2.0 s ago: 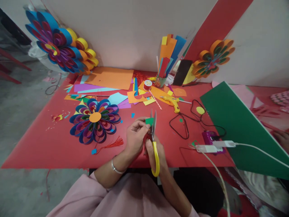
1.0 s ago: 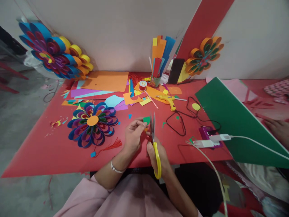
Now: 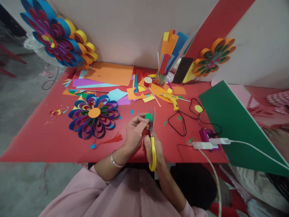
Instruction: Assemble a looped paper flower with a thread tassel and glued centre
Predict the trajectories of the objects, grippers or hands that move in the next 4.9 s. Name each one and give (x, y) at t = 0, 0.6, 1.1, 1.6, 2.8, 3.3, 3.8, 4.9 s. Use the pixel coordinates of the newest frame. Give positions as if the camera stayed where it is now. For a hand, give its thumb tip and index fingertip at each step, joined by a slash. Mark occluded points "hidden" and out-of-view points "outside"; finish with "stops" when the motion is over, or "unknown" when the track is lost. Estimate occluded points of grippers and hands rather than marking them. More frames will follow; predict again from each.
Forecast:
left hand: (149, 120)/(145, 126) (149, 121)/(147, 127) (150, 120)/(147, 127) (148, 118)/(146, 124) (149, 118)/(147, 122) (147, 116)/(145, 120) (144, 115)/(143, 118) (147, 118)/(145, 122)

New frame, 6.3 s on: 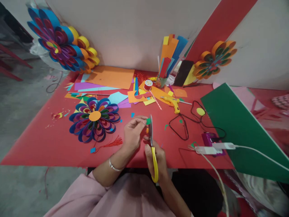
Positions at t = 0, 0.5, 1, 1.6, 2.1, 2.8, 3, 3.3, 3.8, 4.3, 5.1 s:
yellow and red handled scissors: (152, 143) (152, 143) (153, 143) (164, 128) (165, 127) (165, 128) (165, 128) (165, 128) (165, 127) (157, 140) (156, 140)
small green paper cutout: (149, 121) (148, 122) (149, 121) (149, 120) (145, 118) (146, 132) (146, 132) (146, 126) (149, 120) (148, 120) (153, 125)
left hand: (147, 121)/(145, 125) (147, 121)/(144, 124) (147, 121)/(144, 125) (150, 120)/(144, 122) (145, 118)/(142, 115) (143, 132)/(142, 130) (146, 135)/(144, 133) (149, 127)/(143, 126) (150, 120)/(146, 122) (148, 120)/(145, 123) (153, 124)/(149, 128)
right hand: (146, 144)/(142, 140) (146, 144)/(142, 140) (146, 144)/(143, 140) (164, 132)/(169, 125) (162, 134)/(162, 129) (147, 135)/(146, 130) (147, 136)/(146, 131) (163, 134)/(163, 127) (167, 136)/(173, 125) (152, 144)/(147, 135) (148, 145)/(145, 137)

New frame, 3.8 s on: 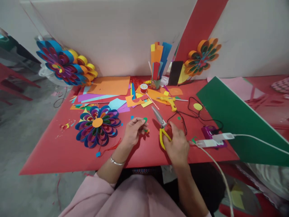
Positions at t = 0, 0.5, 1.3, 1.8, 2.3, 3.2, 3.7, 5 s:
yellow and red handled scissors: (163, 125) (154, 137) stops
small green paper cutout: (145, 120) (144, 120) (149, 124) stops
left hand: (146, 120)/(143, 122) (144, 119)/(141, 123) (148, 123)/(146, 127) stops
right hand: (166, 133)/(170, 122) (150, 142)/(146, 135) (147, 143)/(144, 137) (147, 142)/(145, 136) (147, 142)/(145, 135) (146, 143)/(144, 136) (147, 142)/(146, 137) (148, 144)/(147, 136)

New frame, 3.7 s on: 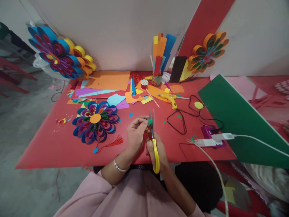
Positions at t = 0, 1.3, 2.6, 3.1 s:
yellow and red handled scissors: (153, 136) (152, 137) (153, 136) (160, 127)
left hand: (149, 121)/(147, 126) (147, 119)/(146, 124) (147, 119)/(146, 124) (146, 116)/(145, 119)
right hand: (146, 140)/(145, 134) (146, 141)/(145, 133) (146, 141)/(144, 136) (159, 132)/(163, 124)

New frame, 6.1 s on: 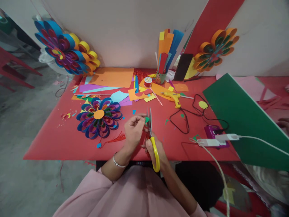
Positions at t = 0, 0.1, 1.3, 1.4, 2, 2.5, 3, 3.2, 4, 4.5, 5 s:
yellow and red handled scissors: hidden (151, 134) (165, 120) stops
small green paper cutout: (147, 119) (147, 119) (147, 133) (147, 133) (146, 136) (145, 136) (145, 136) (146, 134) (146, 129) stops
green paper scrap: hidden hidden (147, 126) (147, 126) (147, 126) (145, 126) (144, 110) stops
left hand: (144, 118)/(145, 123) (145, 118)/(145, 123) (146, 133)/(146, 136) (147, 135)/(147, 138) (145, 129)/(146, 128) (146, 127)/(145, 127) (145, 112)/(147, 110) (147, 123)/(148, 124) (141, 140)/(142, 132) (140, 135)/(141, 126) (137, 122)/(137, 119)

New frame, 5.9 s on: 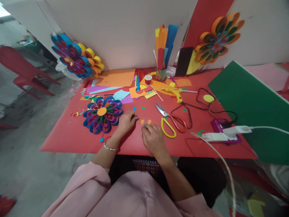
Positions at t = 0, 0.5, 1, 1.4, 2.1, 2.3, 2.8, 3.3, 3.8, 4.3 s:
looped paper flower with orange centre and red tassel: (102, 112) (102, 112) (102, 112) (102, 112) (101, 111) (102, 110) (101, 111) (99, 109) (103, 110) (135, 111)
left hand: (137, 117)/(136, 118) (150, 107)/(152, 109) (204, 92)/(209, 89) (115, 125)/(117, 125) (109, 129)/(106, 124) (111, 127)/(110, 125) (111, 129)/(108, 128) (107, 128)/(107, 128) (115, 130)/(114, 129) (146, 132)/(148, 129)
right hand: (144, 130)/(141, 128) (147, 127)/(145, 125) (144, 132)/(143, 136) (145, 129)/(144, 128) (150, 129)/(149, 126) (152, 124)/(150, 121) (120, 136)/(121, 131) unknown

